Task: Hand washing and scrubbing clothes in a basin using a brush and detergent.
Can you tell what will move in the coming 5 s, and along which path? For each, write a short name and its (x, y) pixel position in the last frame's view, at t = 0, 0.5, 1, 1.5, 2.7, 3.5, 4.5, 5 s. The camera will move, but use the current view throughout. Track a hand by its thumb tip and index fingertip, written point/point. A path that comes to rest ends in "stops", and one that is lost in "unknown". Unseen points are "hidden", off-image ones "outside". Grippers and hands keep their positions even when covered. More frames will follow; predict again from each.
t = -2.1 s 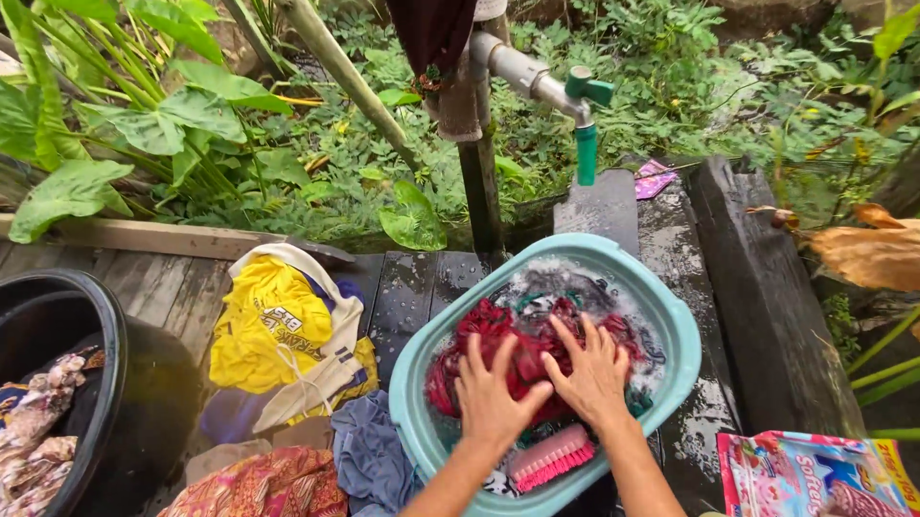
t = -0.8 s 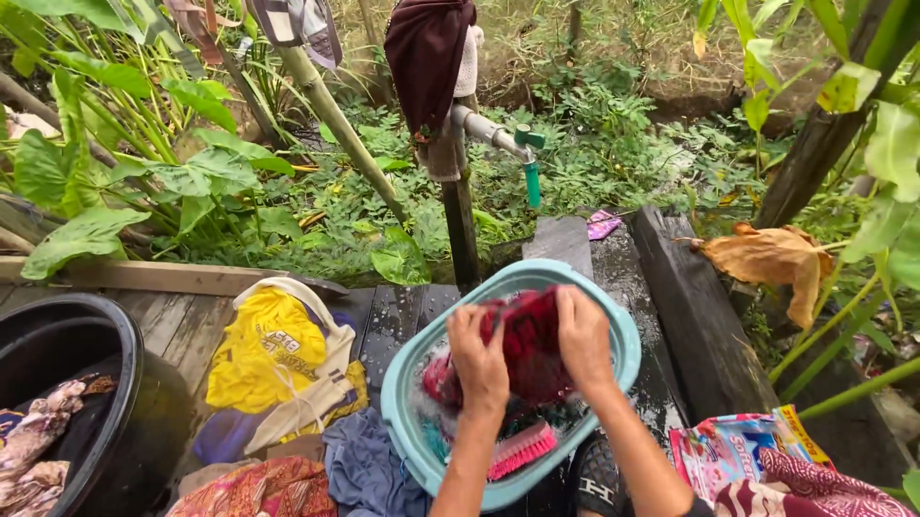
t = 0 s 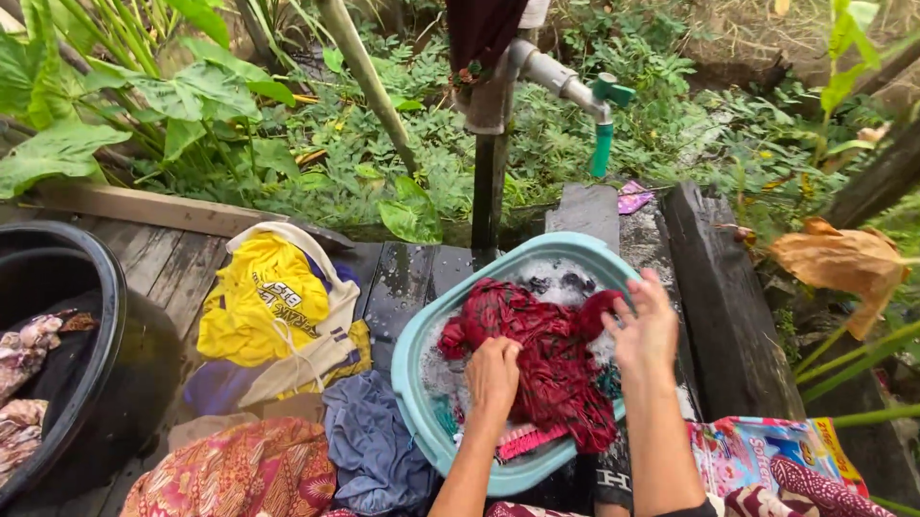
red and black patterned garment: (543, 352) (546, 338) (536, 338) (496, 328) (514, 335) (507, 352) (507, 347) (498, 351)
left hand: (515, 349)/(516, 350) (522, 315)/(504, 310) (467, 323)/(478, 309) (390, 287)/(419, 260) (482, 301)/(470, 277) (498, 349)/(490, 328) (461, 308)/(447, 281) (426, 296)/(429, 306)
right hand: (642, 284)/(643, 267) (656, 253)/(659, 239) (591, 248)/(602, 225) (572, 281)/(562, 278) (573, 288)/(558, 284) (521, 351)/(527, 344) (570, 305)/(581, 304) (559, 326)/(576, 317)

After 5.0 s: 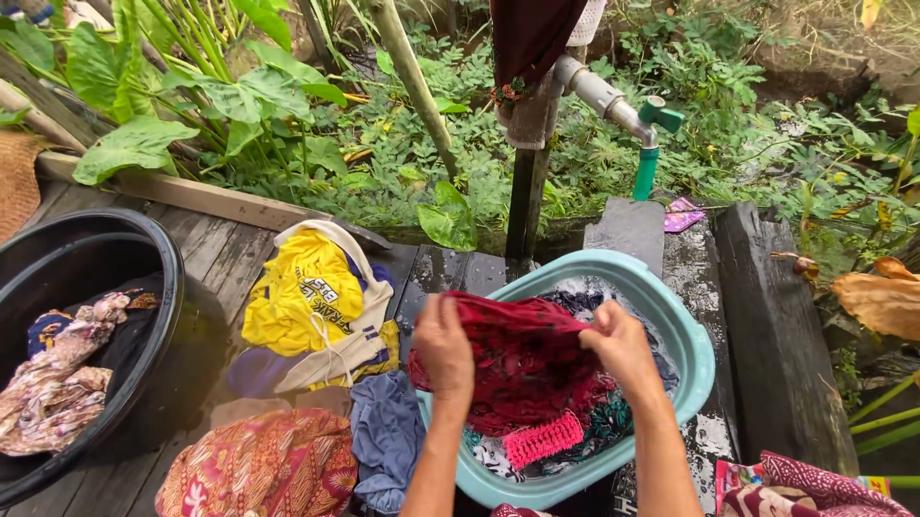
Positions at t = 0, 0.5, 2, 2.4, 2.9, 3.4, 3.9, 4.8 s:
left hand: (447, 296)/(450, 307) (446, 261)/(427, 245) (519, 375)/(502, 346) (450, 297)/(455, 294) (495, 360)/(490, 363) (518, 343)/(525, 337) (476, 367)/(447, 334) (503, 347)/(495, 325)
right hand: (584, 338)/(605, 331) (647, 323)/(642, 310) (560, 364)/(574, 352) (641, 306)/(645, 303) (569, 346)/(575, 341) (565, 331)/(572, 337) (662, 320)/(691, 304) (592, 352)/(613, 341)

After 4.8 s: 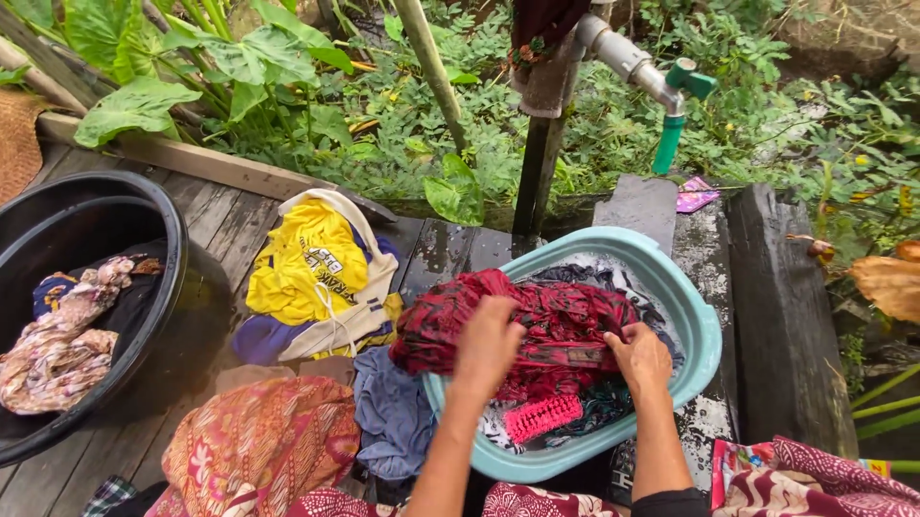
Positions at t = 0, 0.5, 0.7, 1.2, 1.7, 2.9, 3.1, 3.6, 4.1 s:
red and black patterned garment: (525, 333) (512, 336) (520, 337) (526, 338) (519, 335) (500, 347) (537, 345) (588, 342) (583, 294)
left hand: (521, 326)/(514, 304) (581, 371)/(586, 333) (569, 333)/(573, 319) (488, 303)/(507, 285) (510, 299)/(534, 289) (550, 336)/(548, 309) (512, 365)/(496, 315) (493, 323)/(479, 312) (541, 218)/(588, 219)
right hand: (608, 338)/(630, 328) (601, 293)/(589, 292) (613, 288)/(600, 285) (605, 294)/(603, 294) (578, 301)/(553, 305) (554, 356)/(561, 318) (628, 292)/(626, 295) (717, 292)/(713, 290) (687, 252)/(657, 240)

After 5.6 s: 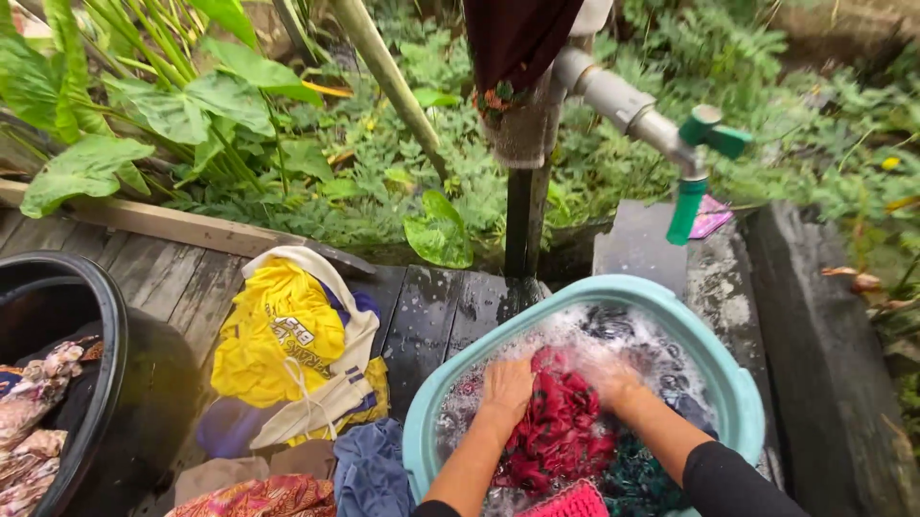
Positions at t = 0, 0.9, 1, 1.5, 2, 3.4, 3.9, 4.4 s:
red and black patterned garment: (558, 419) (533, 411) (531, 418) (492, 436) (495, 434) (539, 397) (540, 397) (523, 415)
pink scrub brush: (566, 504) (543, 509) (542, 510) (567, 412) (560, 378) (487, 431) (483, 429) (631, 390)
left hand: (537, 370)/(530, 354) (438, 467)/(439, 445) (434, 456)/(437, 437) (421, 486)/(423, 474) (436, 462)/(426, 445) (435, 480)/(421, 468) (434, 481)/(420, 469) (433, 469)/(427, 447)
right hand: (582, 376)/(574, 365) outside/(529, 488) outside/(528, 490) (557, 481)/(551, 427) (540, 405)/(553, 377) (480, 452)/(472, 436) (472, 438)/(466, 424) (606, 376)/(621, 360)

